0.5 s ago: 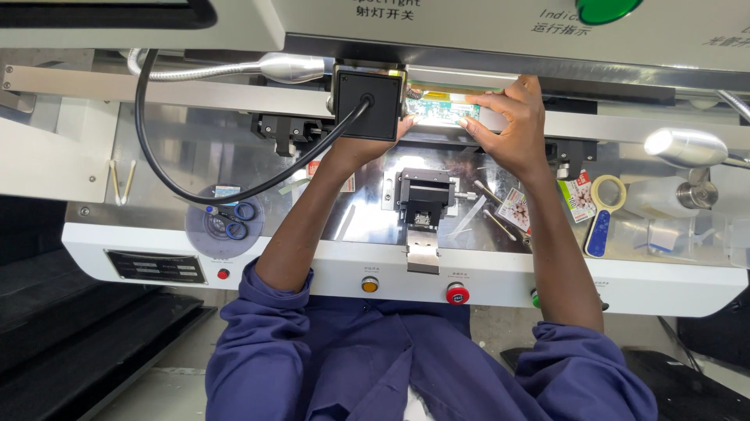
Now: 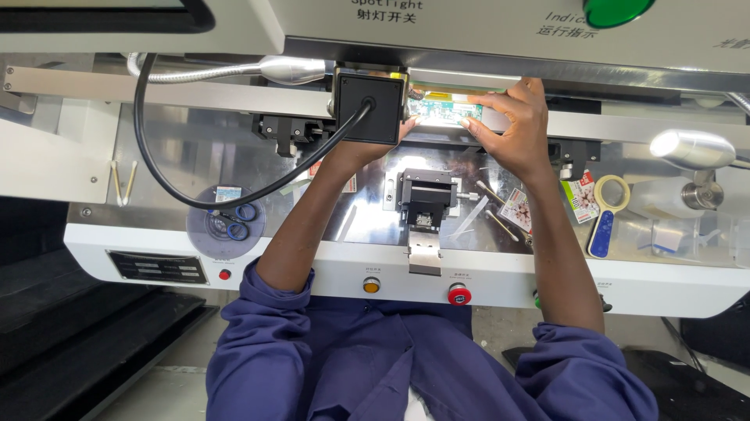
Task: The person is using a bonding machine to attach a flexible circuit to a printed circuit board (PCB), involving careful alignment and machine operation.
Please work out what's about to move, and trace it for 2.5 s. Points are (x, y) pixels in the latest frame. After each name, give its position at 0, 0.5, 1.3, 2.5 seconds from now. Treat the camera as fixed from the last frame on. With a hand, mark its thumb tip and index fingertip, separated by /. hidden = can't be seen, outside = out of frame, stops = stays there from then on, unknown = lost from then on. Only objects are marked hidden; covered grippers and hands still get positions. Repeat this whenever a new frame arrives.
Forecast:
left hand: (415, 122)/(404, 128) (370, 104)/(393, 96) (383, 101)/(400, 104) (409, 127)/(408, 125)
right hand: (464, 119)/(470, 96) (469, 119)/(471, 97) (460, 121)/(467, 99) (465, 116)/(455, 101)

